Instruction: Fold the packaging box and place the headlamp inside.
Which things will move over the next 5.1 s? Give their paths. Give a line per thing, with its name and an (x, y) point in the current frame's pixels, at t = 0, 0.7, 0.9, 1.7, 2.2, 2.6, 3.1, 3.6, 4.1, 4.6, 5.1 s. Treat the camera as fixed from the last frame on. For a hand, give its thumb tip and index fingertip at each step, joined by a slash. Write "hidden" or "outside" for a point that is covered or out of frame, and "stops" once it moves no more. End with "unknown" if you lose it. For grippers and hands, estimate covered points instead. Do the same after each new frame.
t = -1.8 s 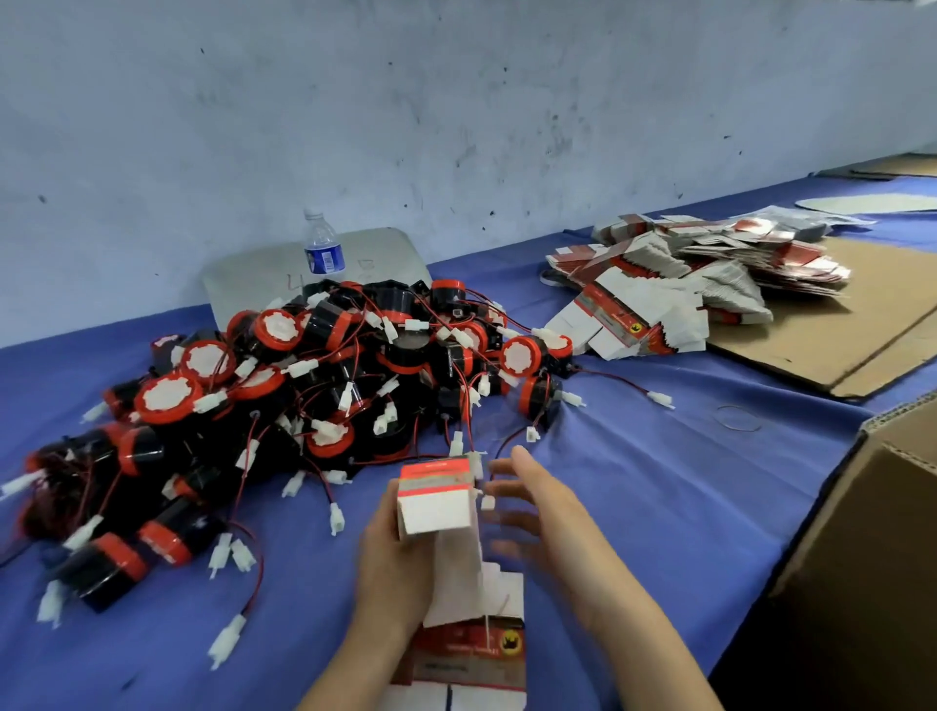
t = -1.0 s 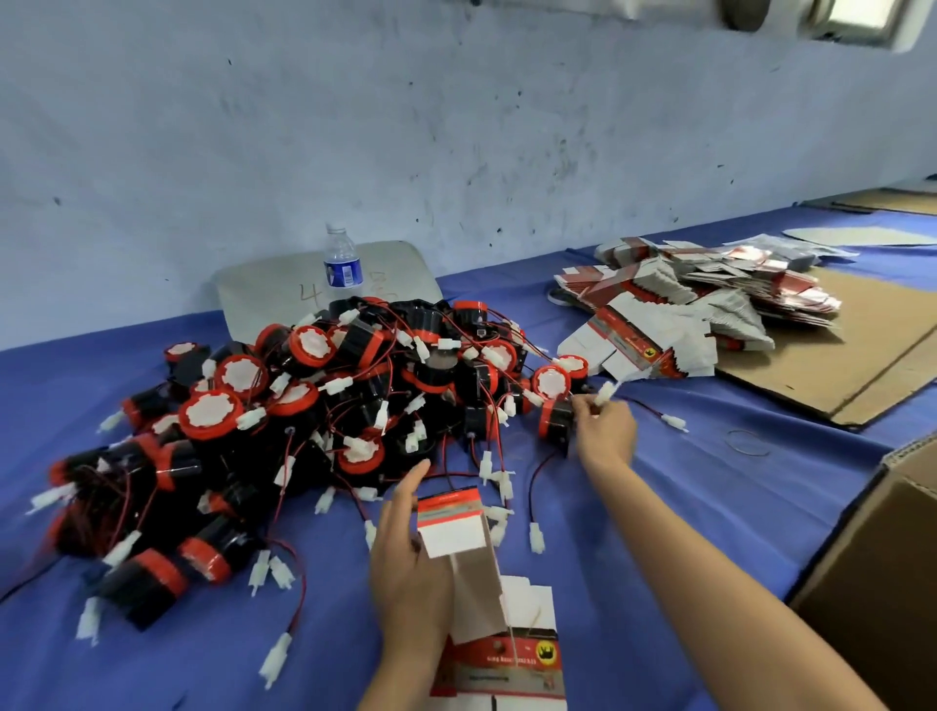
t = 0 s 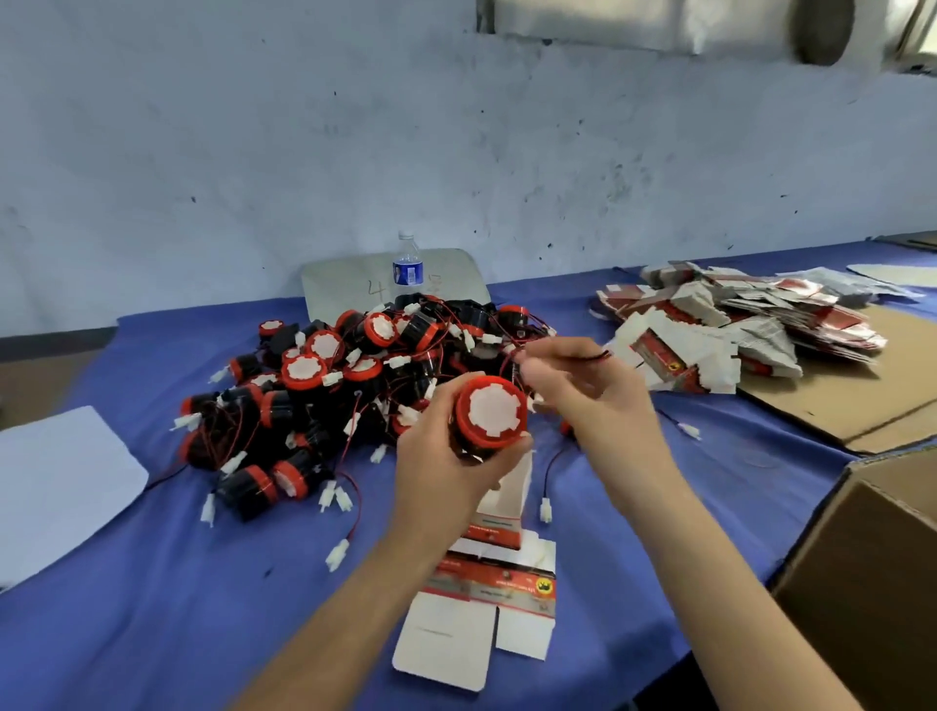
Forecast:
red and white packaging box: (501, 513) (505, 514) (491, 516) (507, 510) (516, 511) (511, 509) (503, 509) (509, 501) (522, 509) (524, 515) (521, 519)
red and black headlamp: (490, 412) (500, 466) (505, 478) (507, 503) (509, 502) (511, 500) (508, 510) (510, 498) hidden hidden hidden
left hand: (528, 438)/(497, 383) (499, 524)/(468, 424) (516, 536)/(456, 440) (526, 535)/(501, 492) (526, 534)/(502, 489) (528, 538)/(502, 490) (524, 536)/(506, 485) (511, 528)/(514, 500) (500, 543)/(526, 513) (481, 531)/(526, 498) (489, 523)/(519, 511)
right hand: (522, 363)/(520, 357) (480, 455)/(511, 454) (483, 479)/(516, 464) (535, 461)/(534, 437) (546, 421)/(548, 400) (531, 454)/(543, 458) (522, 509)/(515, 487) (522, 501)/(517, 495) (542, 452)/(544, 445) (524, 471)/(512, 467) (521, 493)/(511, 473)

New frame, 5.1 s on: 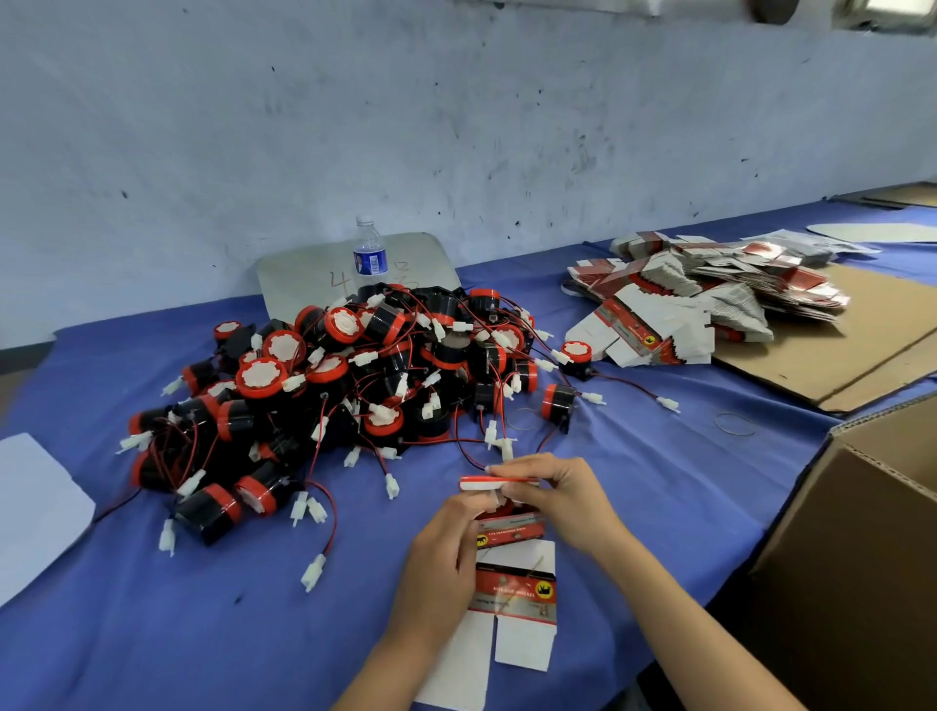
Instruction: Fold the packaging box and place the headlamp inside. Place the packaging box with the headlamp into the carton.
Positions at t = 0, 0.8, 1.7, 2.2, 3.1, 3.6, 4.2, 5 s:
red and white packaging box: (505, 516) (497, 512) (499, 495) outside hidden hidden hidden hidden
red and white packaging box: (501, 597) (501, 597) (501, 597) (501, 597) (473, 557) (474, 563) (480, 588) (422, 578)
left hand: (473, 521)/(502, 507) (472, 516)/(479, 509) (456, 522)/(470, 482) (469, 540)/(468, 525) (446, 513)/(428, 467) (446, 518)/(428, 469) (459, 535)/(450, 479) (406, 528)/(413, 488)
right hand: (504, 488)/(492, 469) (511, 512)/(500, 496) (490, 508)/(497, 468) outside/(922, 369) (523, 524)/(515, 500) (523, 527)/(494, 517) (506, 543)/(483, 519) (553, 549)/(551, 515)

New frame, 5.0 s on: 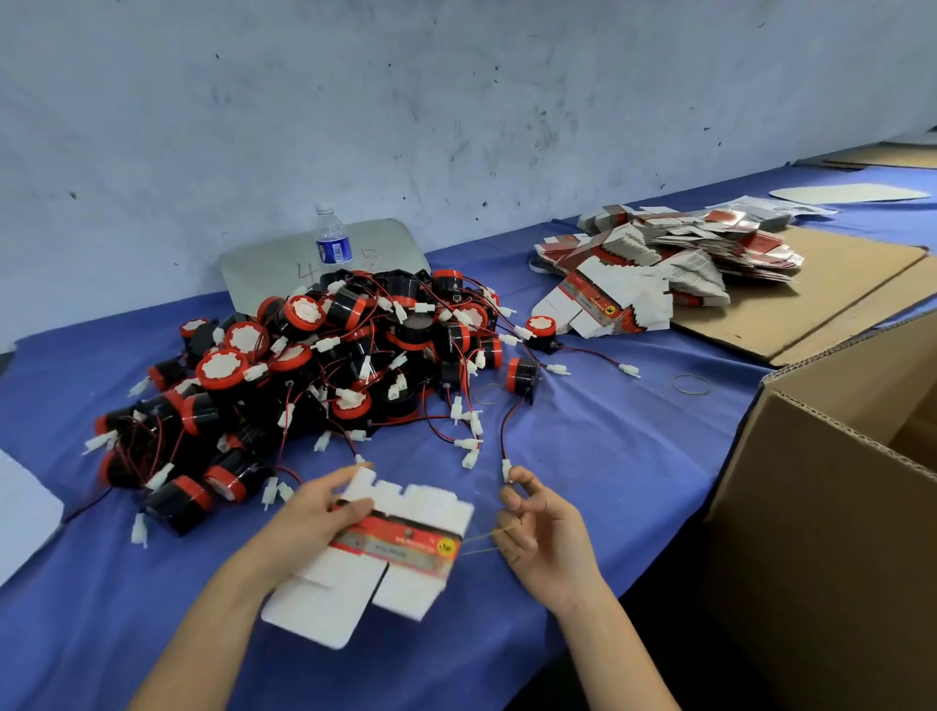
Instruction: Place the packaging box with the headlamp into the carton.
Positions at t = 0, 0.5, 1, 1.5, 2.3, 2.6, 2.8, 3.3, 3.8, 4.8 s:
red and white packaging box: (385, 545) (392, 461) (439, 497) (437, 500) (447, 520) (451, 530) (468, 523) (491, 511) (497, 520) (504, 550)
left hand: (374, 503)/(380, 465) (337, 447)/(318, 411) (383, 453)/(392, 438) (374, 456)/(394, 476) (435, 449)/(449, 444) (430, 436)/(443, 446) (431, 421)/(435, 402) (475, 424)/(434, 390) (492, 472)/(501, 437) (513, 492)/(528, 445)
right hand: (510, 509)/(509, 479) (483, 476)/(469, 465) (471, 487)/(484, 447) (479, 486)/(484, 449) (486, 482)/(466, 467) (471, 490)/(460, 474) (476, 485)/(452, 474) (501, 483)/(452, 476) (510, 468)/(478, 457) (501, 483)/(485, 466)

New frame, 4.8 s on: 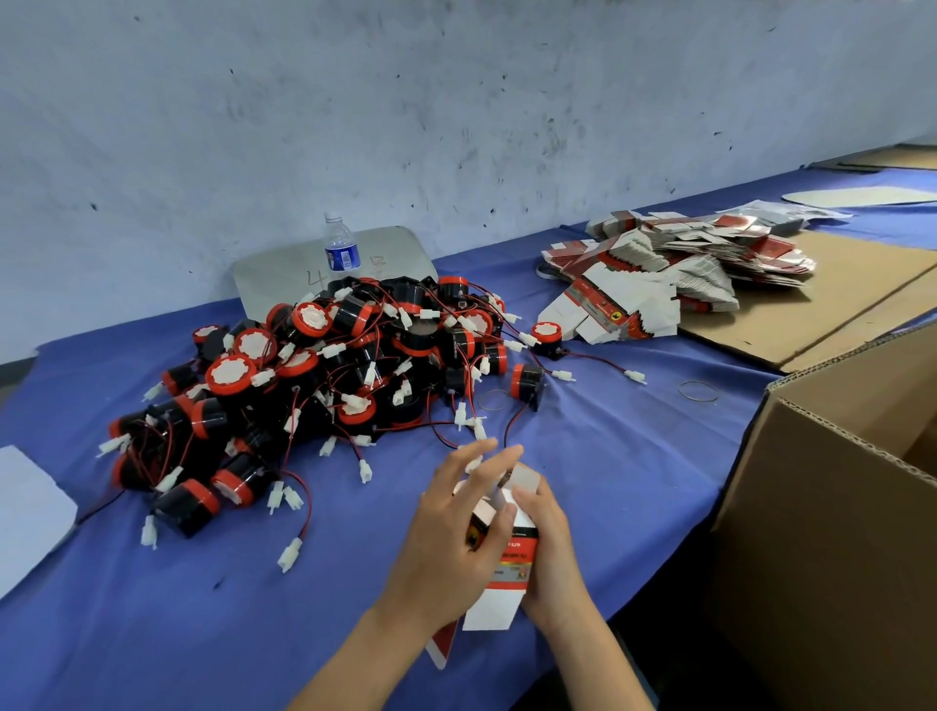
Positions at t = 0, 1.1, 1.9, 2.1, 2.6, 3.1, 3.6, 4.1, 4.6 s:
red and white packaging box: (504, 557) (489, 562) (443, 518) (462, 512) (455, 499) (466, 494) (483, 491) (485, 507) (473, 499)
red and black headlamp: (526, 383) (526, 383) (526, 383) (526, 383) (526, 383) (526, 383) (525, 382) (547, 393) (506, 382)
left hand: (512, 499)/(527, 452) (497, 481)/(493, 462) (418, 474)/(468, 485) (423, 476)/(469, 489) (422, 475)/(470, 480) (422, 471)/(444, 446) (479, 530)/(450, 462) (500, 567)/(465, 444) (504, 549)/(484, 493)
right hand: (501, 490)/(487, 472) (508, 478)/(464, 501) (456, 517)/(462, 478) (460, 502)/(462, 472) (442, 489)/(453, 502) (450, 472)/(446, 472) (510, 371)/(505, 364) (560, 407)/(543, 371) (517, 408)/(506, 356)

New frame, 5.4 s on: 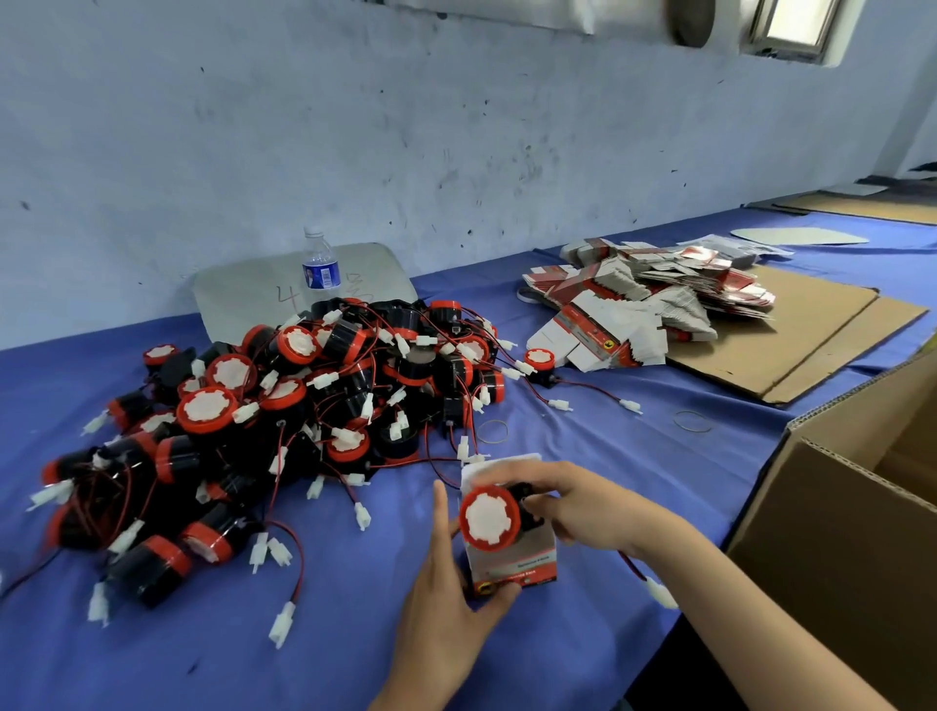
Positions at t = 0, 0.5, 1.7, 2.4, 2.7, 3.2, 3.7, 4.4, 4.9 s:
red and white packaging box: (509, 554) (498, 558) (496, 543) (492, 540) (494, 541) (495, 539) (493, 544) (492, 542) (490, 536)
red and black headlamp: (492, 516) (498, 555) (485, 546) (491, 547) stops
left hand: (518, 587)/(439, 484) (532, 598)/(453, 484) (524, 583)/(465, 493) (520, 579)/(469, 502) (519, 580)/(470, 504) (519, 578)/(472, 505) (524, 582)/(484, 507) (519, 575)/(479, 505) (502, 559)/(474, 492)
right hand: (539, 495)/(477, 483) (534, 506)/(496, 494) (608, 563)/(595, 540) (521, 516)/(501, 520) (529, 507)/(494, 516) (531, 509)/(509, 507) (530, 525)/(528, 535) (517, 506)/(513, 489) (516, 505)/(502, 508)

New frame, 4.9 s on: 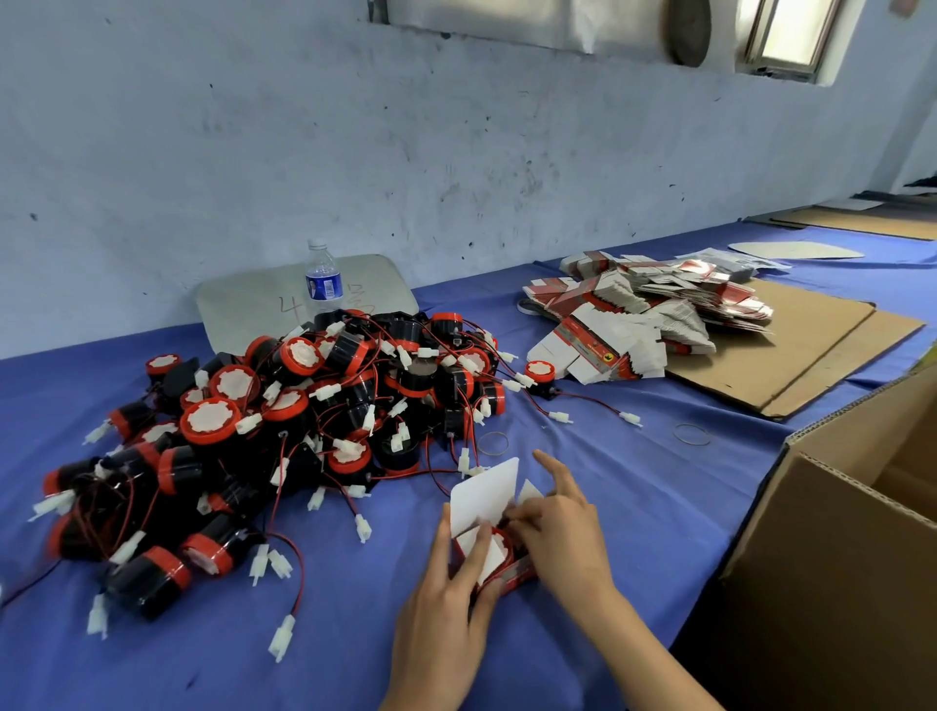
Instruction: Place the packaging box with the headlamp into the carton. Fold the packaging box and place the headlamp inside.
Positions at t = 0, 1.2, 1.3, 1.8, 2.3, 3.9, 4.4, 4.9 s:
red and white packaging box: (490, 550) (507, 565) (507, 567) (494, 574) (482, 573) hidden hidden hidden
left hand: (502, 573)/(476, 505) (518, 595)/(519, 569) (516, 595)/(519, 569) (497, 575)/(467, 526) (459, 552)/(464, 552) (434, 552)/(452, 526) unknown
right hand: (516, 518)/(503, 521) (484, 470)/(503, 526) (486, 486)/(494, 528) (485, 553)/(468, 522) (483, 572)/(459, 526) (648, 336)/(652, 380) unknown

